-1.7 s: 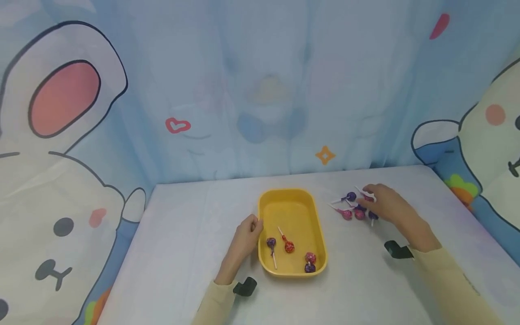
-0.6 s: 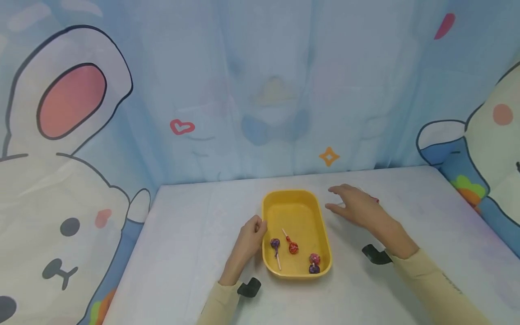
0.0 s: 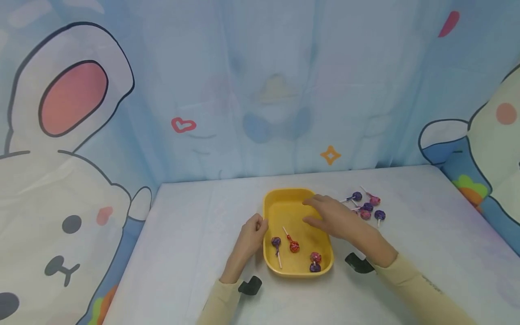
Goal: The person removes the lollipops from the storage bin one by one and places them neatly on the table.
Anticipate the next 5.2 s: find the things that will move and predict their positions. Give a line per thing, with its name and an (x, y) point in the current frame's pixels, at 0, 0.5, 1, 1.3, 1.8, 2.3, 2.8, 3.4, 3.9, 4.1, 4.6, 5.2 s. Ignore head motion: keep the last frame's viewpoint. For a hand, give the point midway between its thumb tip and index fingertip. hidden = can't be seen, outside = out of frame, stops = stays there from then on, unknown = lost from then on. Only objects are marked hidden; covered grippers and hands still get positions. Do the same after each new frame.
red lollipop: (293, 245) (293, 245) (292, 243) (290, 243) (290, 244) (291, 241) (296, 234) (305, 228) (317, 218) (322, 217) (335, 216) (349, 219)
right hand: (317, 211) (307, 230) (306, 241) (306, 246) (307, 248) (307, 244) (309, 237) (318, 231) (329, 222) (334, 221) (346, 219) (358, 222)

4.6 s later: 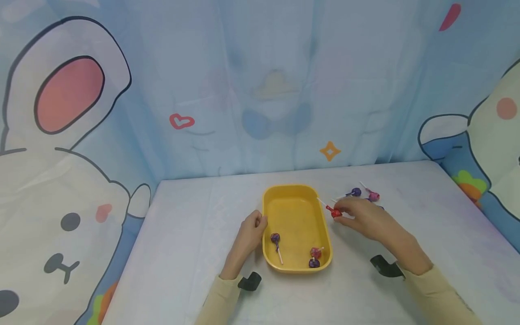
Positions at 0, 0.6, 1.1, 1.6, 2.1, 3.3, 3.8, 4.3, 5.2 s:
red lollipop: (335, 212) (348, 216) stops
right hand: (346, 215) (357, 218) (359, 221) (357, 222) (354, 217) (321, 212) (307, 214) (298, 220) (291, 233)

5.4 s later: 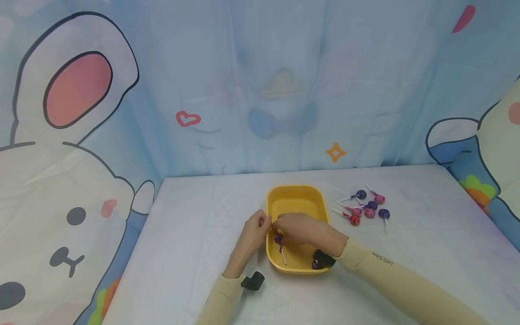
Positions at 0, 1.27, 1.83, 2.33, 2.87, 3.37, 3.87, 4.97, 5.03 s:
purple lollipop: (279, 241) (284, 236) (295, 229) (309, 221) (324, 215) (347, 217) (361, 224) stops
right hand: (293, 235) (298, 232) (309, 227) (323, 221) (339, 214) (359, 216) (371, 222) (376, 226) (376, 226)

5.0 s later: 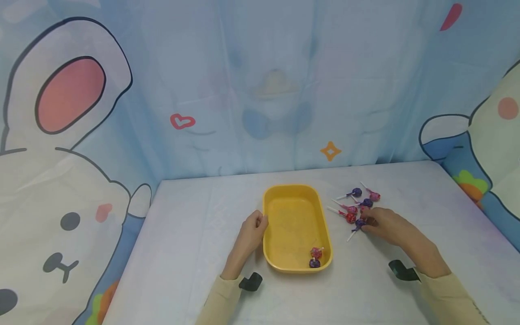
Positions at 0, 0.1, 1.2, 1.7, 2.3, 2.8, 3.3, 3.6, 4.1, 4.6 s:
right hand: (372, 223) (372, 223) (368, 220) (359, 219) (343, 220) (322, 227) (318, 243) (321, 248) (323, 251) (326, 251)

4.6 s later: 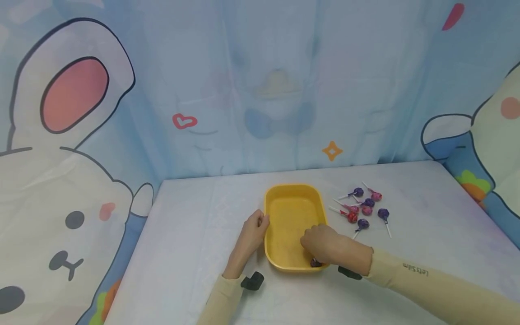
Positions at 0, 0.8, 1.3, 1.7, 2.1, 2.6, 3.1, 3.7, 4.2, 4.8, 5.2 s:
pink lollipop: hidden hidden (291, 234) (294, 228) (303, 224) (317, 218) (334, 214) (359, 213) (374, 217) (374, 220) (373, 221)
right hand: (327, 251) (317, 245) (304, 236) (305, 229) (314, 227) (328, 219) (344, 216) (367, 215) (382, 217) (383, 221) (383, 222)

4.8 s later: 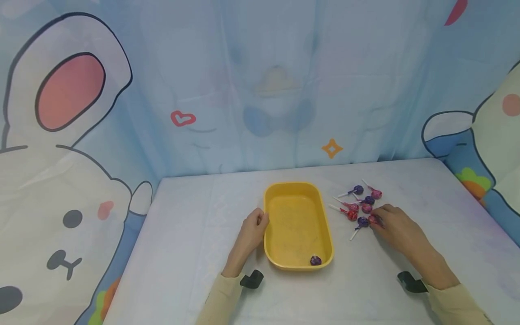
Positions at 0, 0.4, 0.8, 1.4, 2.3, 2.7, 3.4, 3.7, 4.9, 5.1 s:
purple lollipop: (316, 261) (316, 261) (316, 261) (316, 261) (316, 261) (316, 261) (316, 261) (316, 261) (312, 257) (307, 254)
right hand: (383, 219) (383, 220) (378, 218) (362, 214) (338, 215) (327, 224) (321, 247) (324, 257) (327, 259) (321, 253)

